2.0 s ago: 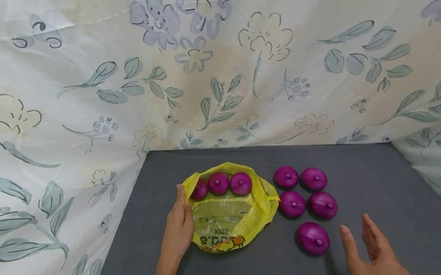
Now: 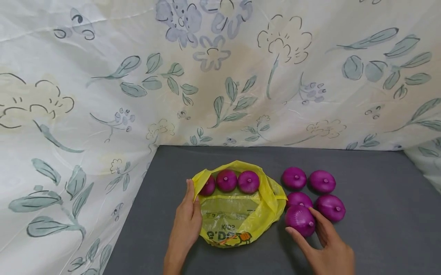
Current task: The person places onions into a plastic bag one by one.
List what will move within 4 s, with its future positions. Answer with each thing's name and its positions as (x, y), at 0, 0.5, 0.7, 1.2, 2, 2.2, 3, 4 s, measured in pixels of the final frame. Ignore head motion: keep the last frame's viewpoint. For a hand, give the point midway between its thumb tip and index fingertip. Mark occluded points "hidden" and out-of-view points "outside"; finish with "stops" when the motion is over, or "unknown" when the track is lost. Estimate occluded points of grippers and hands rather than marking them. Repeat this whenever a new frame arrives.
purple onion: (300, 220) (288, 200) (281, 195) (265, 188) (231, 186) (224, 187) (212, 193) (208, 204)
right hand: (300, 219) (287, 197) (281, 194) (264, 186) (228, 184) (222, 185) (209, 192) (205, 204)

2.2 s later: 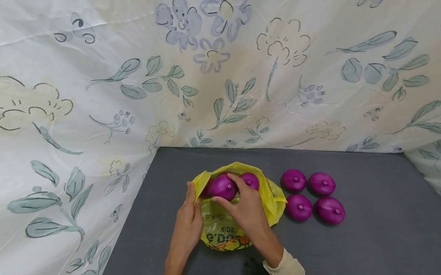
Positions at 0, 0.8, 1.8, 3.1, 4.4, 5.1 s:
purple onion: (223, 189) (211, 195) (207, 206) stops
right hand: (222, 186) (208, 193) (205, 206) (227, 190) (341, 175) (363, 194)

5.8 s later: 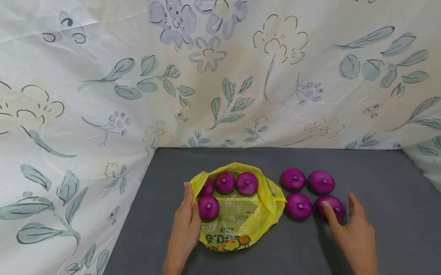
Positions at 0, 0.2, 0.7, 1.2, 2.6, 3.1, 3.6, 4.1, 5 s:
purple onion: (331, 209) (331, 209) (328, 207) (327, 208) (319, 192) (293, 187) (264, 190) (252, 192) (233, 197)
right hand: (344, 199) (340, 199) (334, 202) (332, 202) (322, 186) (292, 181) (264, 185) (250, 188) (231, 194)

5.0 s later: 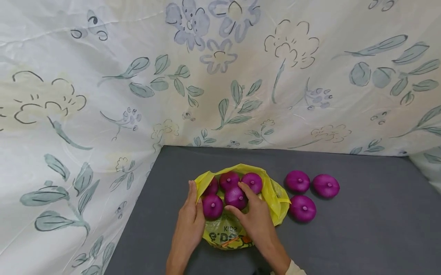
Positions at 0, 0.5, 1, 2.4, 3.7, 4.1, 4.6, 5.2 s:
right hand: (233, 196) (231, 198) (230, 202) (271, 179) (354, 174) (343, 179) (331, 180) (328, 182)

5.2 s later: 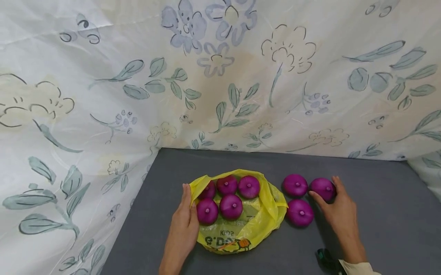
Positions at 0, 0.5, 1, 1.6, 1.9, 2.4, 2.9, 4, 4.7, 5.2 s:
purple onion: (322, 189) (322, 190) (327, 188) (327, 181) (320, 180) (302, 179) (281, 185) (253, 201) (251, 205) (249, 205)
right hand: (326, 186) (325, 186) (331, 185) (331, 176) (322, 174) (303, 175) (281, 183) (253, 199) (250, 201) (249, 202)

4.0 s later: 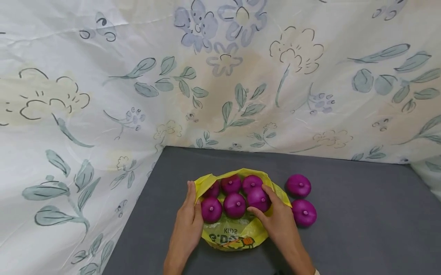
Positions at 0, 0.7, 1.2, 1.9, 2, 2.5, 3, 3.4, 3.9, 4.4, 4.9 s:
right hand: (257, 197) (255, 200) (254, 201) (260, 195) (263, 193) (284, 184) (309, 182) (335, 187) (339, 198) (314, 205) (304, 206)

